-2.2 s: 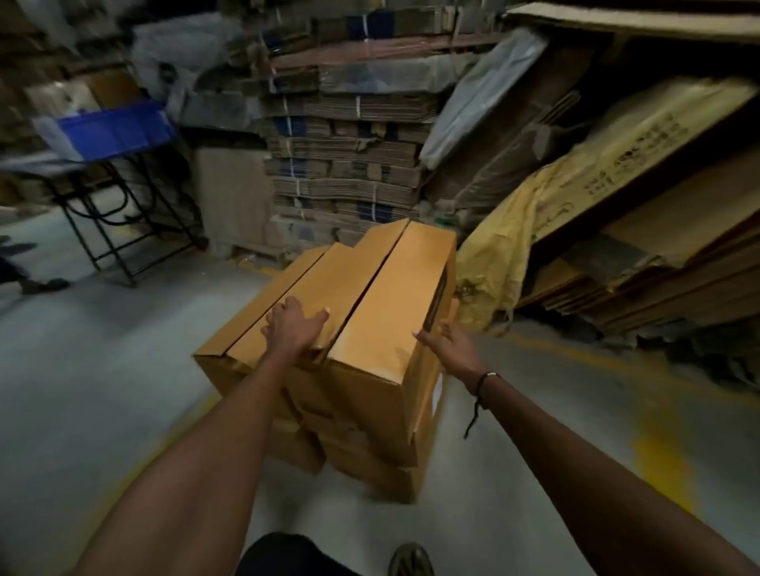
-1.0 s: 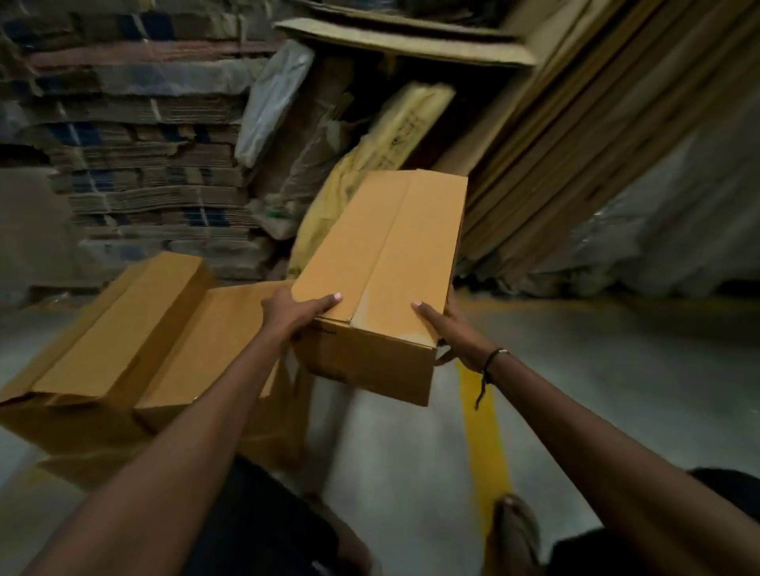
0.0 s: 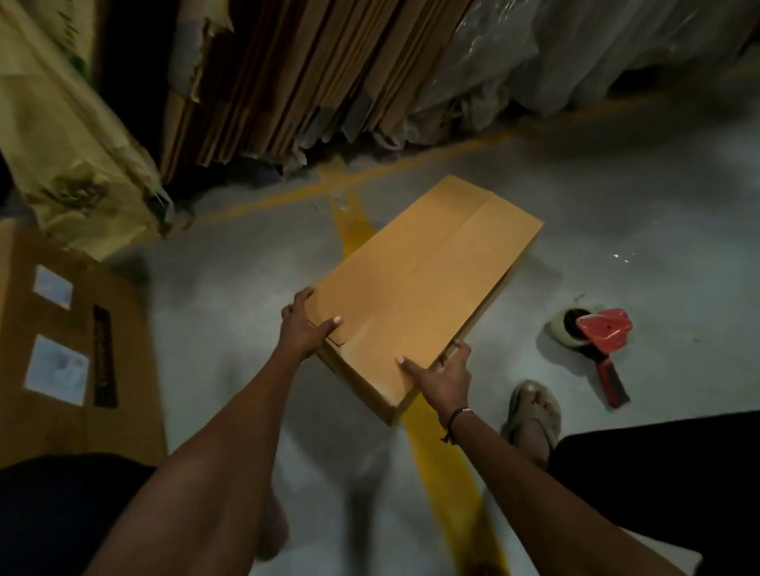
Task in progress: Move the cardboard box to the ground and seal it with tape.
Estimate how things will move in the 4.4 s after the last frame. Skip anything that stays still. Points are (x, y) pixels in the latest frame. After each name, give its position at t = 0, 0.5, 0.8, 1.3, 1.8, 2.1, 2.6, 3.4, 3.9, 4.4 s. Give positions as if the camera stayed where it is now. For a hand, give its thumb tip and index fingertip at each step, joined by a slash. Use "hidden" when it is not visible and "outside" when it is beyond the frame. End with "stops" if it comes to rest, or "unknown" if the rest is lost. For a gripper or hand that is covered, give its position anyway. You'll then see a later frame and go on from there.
long brown cardboard box: (422, 291) (414, 285) (405, 281) (393, 285) (393, 288) (393, 285) (392, 320) stops
red tape dispenser with clear tape roll: (594, 336) (594, 336) (594, 336) (594, 336) (594, 336) (594, 336) (596, 331) (583, 321) (580, 270) (447, 247)
left hand: (343, 322)/(314, 293) (371, 339)/(331, 331) (345, 338)/(310, 319) (330, 323)/(290, 303) (340, 328)/(293, 301) (369, 317)/(350, 285) (552, 314)/(551, 299) (526, 295)/(529, 277) (515, 356)/(539, 337) (410, 289)/(419, 292)
right hand: (399, 356)/(451, 342) (426, 320)/(469, 288) (420, 318)/(439, 284) (406, 337)/(409, 305) (414, 323)/(404, 296) (474, 303)/(474, 278) (613, 339)/(632, 346) (609, 323)/(606, 355) (642, 268)/(624, 316) (516, 233)/(480, 295)

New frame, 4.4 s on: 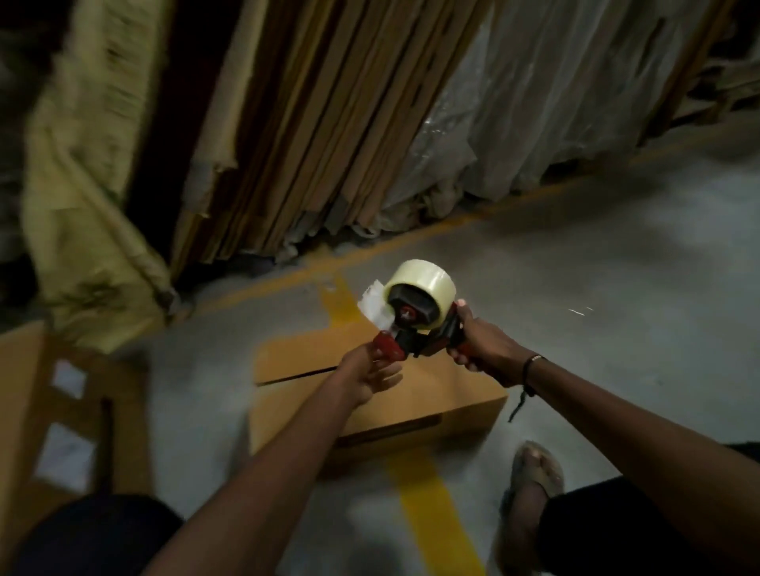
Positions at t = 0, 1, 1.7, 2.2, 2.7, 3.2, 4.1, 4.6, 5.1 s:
long brown cardboard box: (374, 398) (374, 398) (374, 398) (374, 398) (374, 398) (374, 398) (374, 398) (374, 398) (377, 378)
red tape dispenser with clear tape roll: (416, 315) (320, 330) (320, 347) (321, 362) (329, 363) (323, 365) (422, 352) (419, 349) (410, 352)
left hand: (386, 351)/(393, 353) (260, 379)/(260, 373) (217, 381)/(216, 384) (234, 383)/(226, 388) (249, 395)/(238, 400) (242, 387)/(254, 394) (271, 384)/(260, 390) (417, 385)/(382, 364) (419, 422)/(393, 372)
right hand: (460, 299)/(442, 352) (333, 317)/(332, 377) (327, 324)/(348, 365) (325, 340)/(354, 365) (332, 344)/(356, 364) (331, 341)/(353, 372) (438, 331)/(443, 336) (433, 326)/(445, 343) (430, 328)/(445, 348)

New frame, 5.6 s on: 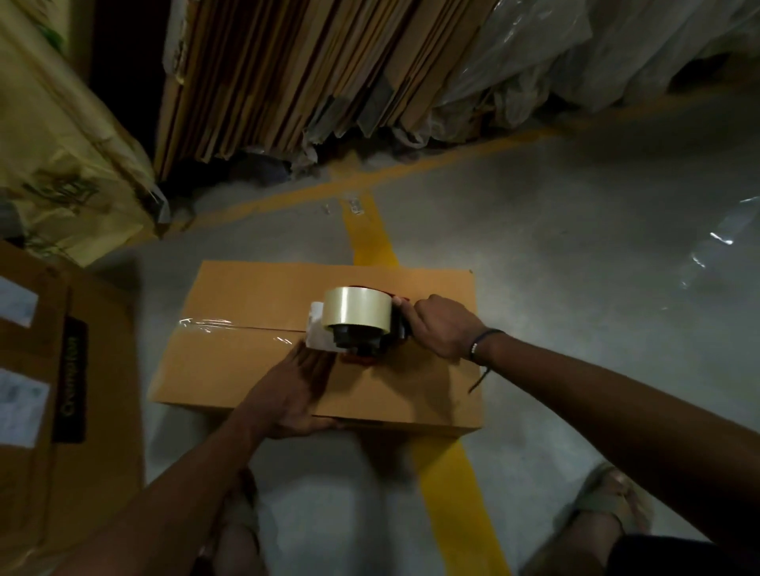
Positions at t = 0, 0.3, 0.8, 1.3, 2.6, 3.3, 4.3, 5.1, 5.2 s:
red tape dispenser with clear tape roll: (356, 321) (367, 322) (473, 317) (476, 319) (503, 328) (540, 327) (524, 370) (528, 377) (528, 377)
left hand: (348, 418)/(338, 339) (347, 420)/(339, 340) (356, 411)/(338, 332) (489, 383)/(456, 348) (531, 282)/(471, 313) (473, 348)/(474, 328) (468, 359)/(461, 336) (466, 367)/(452, 329) (457, 388)/(448, 329)
right hand: (397, 301)/(420, 333) (406, 301)/(428, 330) (513, 295)/(527, 332) (521, 302)/(529, 334) (538, 302)/(561, 338) (576, 342)/(590, 372) (560, 385)/(563, 385) (472, 319)/(497, 318) (464, 317)/(473, 295)

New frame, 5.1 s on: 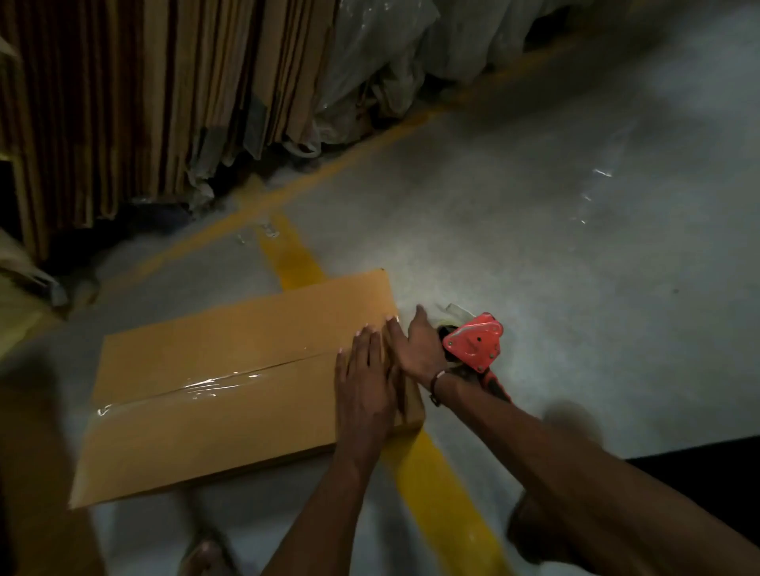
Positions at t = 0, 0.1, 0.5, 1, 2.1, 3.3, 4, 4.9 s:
long brown cardboard box: (249, 386) (249, 386) (249, 386) (249, 386) (260, 393) (327, 320) stops
red tape dispenser with clear tape roll: (471, 346) (471, 346) (471, 346) (471, 346) (471, 346) (471, 341) (463, 328) (319, 304)
left hand: (396, 364)/(376, 330) (396, 386)/(374, 331) (307, 395)/(299, 347) (259, 427)/(246, 383) (283, 437)/(210, 461) (365, 379)/(352, 352) (425, 359)/(417, 349) (255, 464)/(288, 428)
right hand: (392, 315)/(420, 306) (378, 318)/(384, 293) (301, 383)/(307, 342) (258, 416)/(249, 377) (328, 333)/(316, 300) (476, 341)/(492, 336) (487, 327)/(497, 358) (343, 353)/(366, 457)

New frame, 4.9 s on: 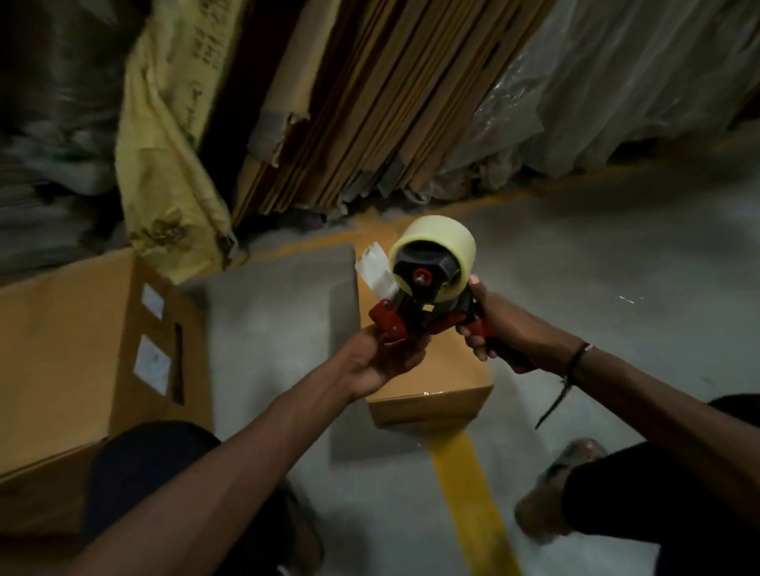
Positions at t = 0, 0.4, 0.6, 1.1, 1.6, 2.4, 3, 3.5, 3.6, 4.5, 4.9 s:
red tape dispenser with clear tape roll: (427, 285) (398, 276) (394, 278) (402, 327) (435, 366) (432, 375) (431, 375) (488, 369) (500, 366) (528, 362) (521, 365)
left hand: (403, 329)/(417, 323) (364, 334)/(380, 326) (366, 324)/(378, 323) (370, 363)/(366, 366) (359, 395)/(364, 403) (366, 401)/(356, 413) (386, 388)/(368, 395) (390, 389)/(370, 394) (391, 390)/(369, 394) (473, 356)/(478, 382) (528, 342)/(477, 361)
right hand: (471, 275)/(463, 331) (444, 264)/(440, 321) (440, 264)/(433, 323) (441, 298)/(449, 353) (470, 342)/(491, 389) (464, 354)/(483, 385) (461, 354)/(470, 378) (513, 343)/(534, 373) (523, 341)/(542, 374) (556, 341)/(578, 377) (540, 345)/(560, 381)

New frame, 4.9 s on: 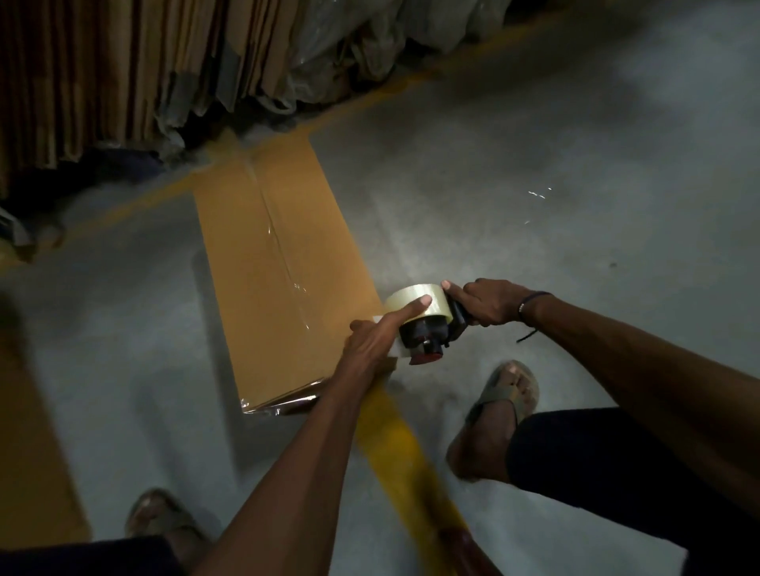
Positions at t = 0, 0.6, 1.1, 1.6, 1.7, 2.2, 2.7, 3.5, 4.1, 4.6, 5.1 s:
red tape dispenser with clear tape roll: (420, 321) (430, 298) (437, 302) (433, 318) (435, 323) stops
left hand: (422, 294)/(375, 319) (416, 293)/(386, 333) (397, 327)/(386, 334) (397, 333)/(387, 333) (393, 331)/(387, 332) (390, 332)/(384, 333) (338, 337)/(340, 339) (319, 379)/(317, 371) (318, 398)/(316, 366) (286, 404)/(276, 375) (260, 415)/(257, 381)
right hand: (442, 285)/(471, 322) (461, 272)/(483, 307) (455, 343)/(460, 343) (449, 360)/(448, 363) (447, 356)/(449, 363) (392, 334)/(395, 323) (383, 313)/(375, 307) (330, 371)/(329, 357) (351, 376)/(329, 353) (370, 363)/(348, 328) (382, 359)/(358, 329)

